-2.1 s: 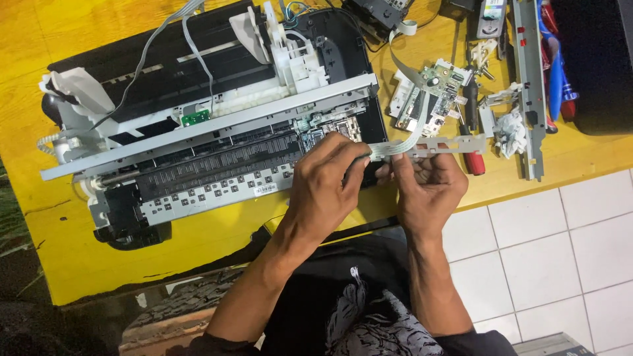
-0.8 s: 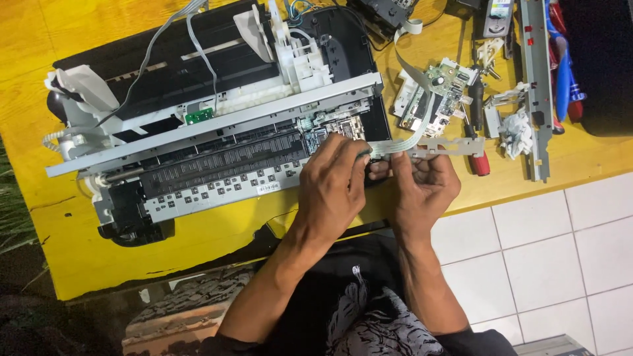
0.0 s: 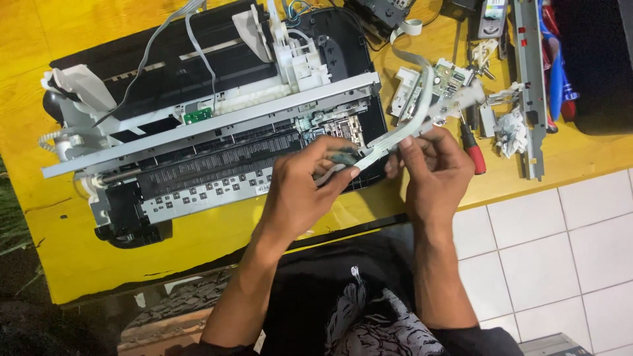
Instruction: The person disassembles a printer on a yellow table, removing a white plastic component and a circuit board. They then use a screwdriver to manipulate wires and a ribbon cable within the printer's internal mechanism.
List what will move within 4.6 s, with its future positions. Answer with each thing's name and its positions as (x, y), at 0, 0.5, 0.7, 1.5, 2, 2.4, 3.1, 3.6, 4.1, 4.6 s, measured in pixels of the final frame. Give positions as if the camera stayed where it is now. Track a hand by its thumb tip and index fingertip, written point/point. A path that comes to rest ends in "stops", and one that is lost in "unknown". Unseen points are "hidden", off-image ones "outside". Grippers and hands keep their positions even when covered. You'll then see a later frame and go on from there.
white slotted plastic bracket: (413, 131) (384, 105) (392, 95) (400, 93) (376, 98) (383, 102) (376, 114) (376, 114) (391, 109) (389, 98)
white flat ribbon cable: (398, 135) (377, 129) (381, 120) (390, 122) (383, 131) (384, 126) (378, 131) (377, 133) (389, 125) (397, 118)
left hand: (357, 175)/(360, 149) (377, 153)/(391, 129) (384, 146)/(394, 113) (398, 134)/(408, 112) (395, 151)/(396, 123) (397, 156)/(393, 120) (390, 153)/(389, 125) (384, 151)/(386, 131) (396, 159)/(398, 131) (395, 152)/(401, 128)
right hand: (404, 136)/(409, 134) (387, 132)/(402, 87) (405, 116)/(439, 96) (395, 159)/(400, 157) (395, 160)/(416, 140) (410, 145)/(410, 146) (409, 130)/(417, 149) (403, 138)/(414, 142) (399, 152)/(412, 142) (410, 135)/(415, 148)

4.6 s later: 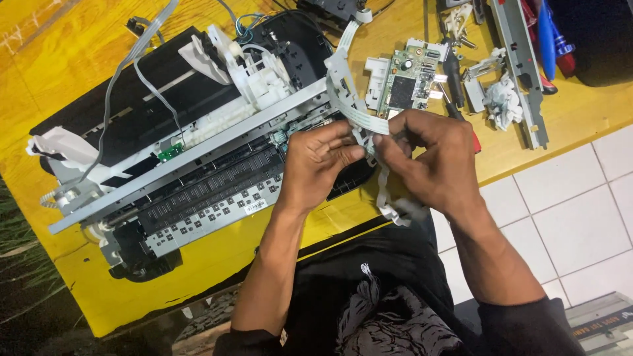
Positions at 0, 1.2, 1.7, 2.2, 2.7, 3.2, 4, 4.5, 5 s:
white slotted plastic bracket: (350, 101) (349, 123) (345, 117) (343, 117) (344, 119) (344, 121) (349, 132) (350, 132) (357, 135)
white flat ribbon cable: (362, 120) (351, 149) (350, 149) (348, 144) (348, 143) (351, 146) (353, 152) (356, 153) (362, 156)
left hand: (369, 154)/(369, 129) (366, 166)/(363, 140) (364, 172)/(364, 137) (362, 165)/(361, 139) (363, 169)/(361, 134) (365, 166)/(364, 136) (371, 169)/(368, 137) (372, 166)/(373, 141) (371, 165)/(375, 143)
right hand: (378, 135)/(386, 148) (373, 168)/(381, 160) (372, 178)/(388, 169) (366, 184)/(376, 160) (384, 171)/(377, 162) (371, 173)/(382, 158) (379, 159)/(387, 168) (387, 158)/(389, 167) (391, 159)/(392, 165)

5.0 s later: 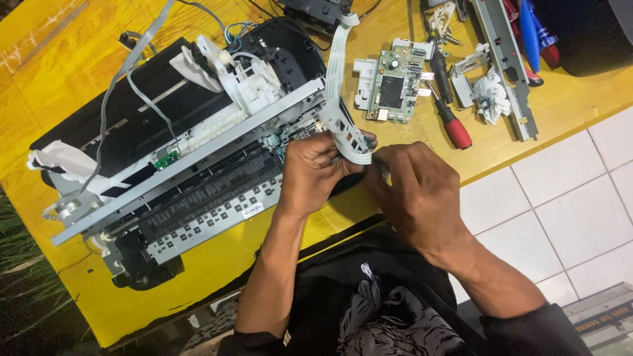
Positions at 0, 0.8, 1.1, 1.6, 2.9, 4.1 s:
white slotted plastic bracket: (346, 134) (369, 120) (391, 120) (391, 114) (392, 105) (290, 175)
white flat ribbon cable: (352, 155) (377, 131) (405, 126) (408, 124) (416, 130) (373, 149)
left hand: (362, 163)/(365, 142) (362, 161)/(370, 134) (373, 167)/(379, 131) (358, 166)/(366, 138) (352, 144)/(358, 120) (259, 191)/(251, 182)
right hand: (380, 156)/(381, 162) (371, 164)/(379, 153) (394, 141)/(397, 137) (385, 144)/(396, 135) (404, 151)/(404, 141) (382, 190)/(382, 190)

